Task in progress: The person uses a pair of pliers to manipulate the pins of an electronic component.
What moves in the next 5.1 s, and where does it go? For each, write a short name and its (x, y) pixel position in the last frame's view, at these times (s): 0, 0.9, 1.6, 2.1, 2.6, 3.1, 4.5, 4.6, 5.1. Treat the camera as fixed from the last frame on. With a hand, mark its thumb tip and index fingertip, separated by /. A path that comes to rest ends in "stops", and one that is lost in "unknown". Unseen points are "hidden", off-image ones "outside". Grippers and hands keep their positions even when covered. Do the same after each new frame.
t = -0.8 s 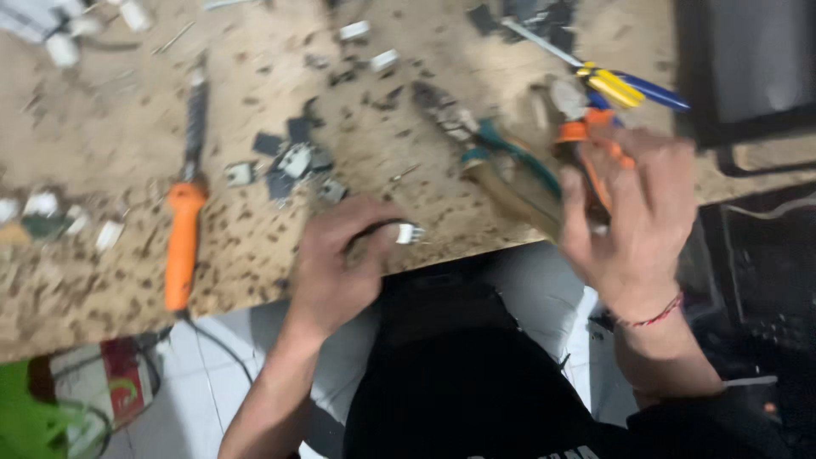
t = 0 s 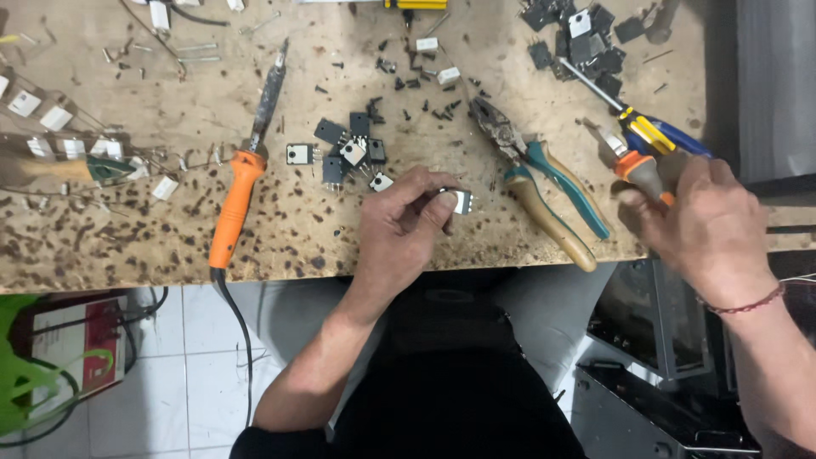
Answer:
orange-handled cutting pliers: (640, 172) (490, 322) (488, 316) (492, 311) (489, 310) (484, 309) (481, 308) (480, 304) (494, 297)
three-pin power transistor with metal back: (459, 201) (450, 237) (458, 254) (459, 253) (454, 258) (453, 256) (452, 256) (450, 253) (453, 246)
left hand: (453, 199)/(464, 189) (442, 221)/(473, 210) (451, 244)/(485, 233) (464, 241)/(485, 234) (464, 245)/(484, 244) (464, 241)/(480, 249) (457, 241)/(475, 257) (460, 237)/(459, 259) (447, 225)/(446, 258)
right hand: (632, 198)/(688, 173) (515, 378)/(495, 364) (527, 367)/(501, 356) (520, 359)/(506, 342) (504, 346)/(503, 343) (492, 346)/(485, 342) (485, 354)/(475, 346) (485, 347)/(467, 335) (495, 343)/(476, 326)

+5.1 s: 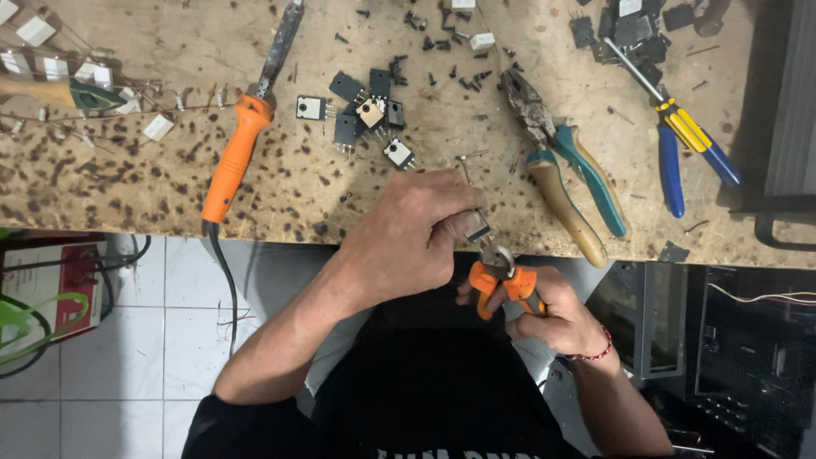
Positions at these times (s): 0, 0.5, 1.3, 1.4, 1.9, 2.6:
orange-handled cutting pliers: (502, 284) (505, 290) (497, 283) (500, 280) (600, 284) (693, 137)
left hand: (470, 203)/(465, 239) (482, 214)/(478, 241) (479, 209)/(487, 230) (479, 210)/(481, 235) (415, 165)/(426, 177) (608, 73)/(610, 46)
right hand: (497, 331)/(480, 312) (498, 339)/(481, 320) (488, 311)/(491, 312) (489, 311)/(493, 312) (588, 306)/(583, 303) (642, 158)/(712, 167)

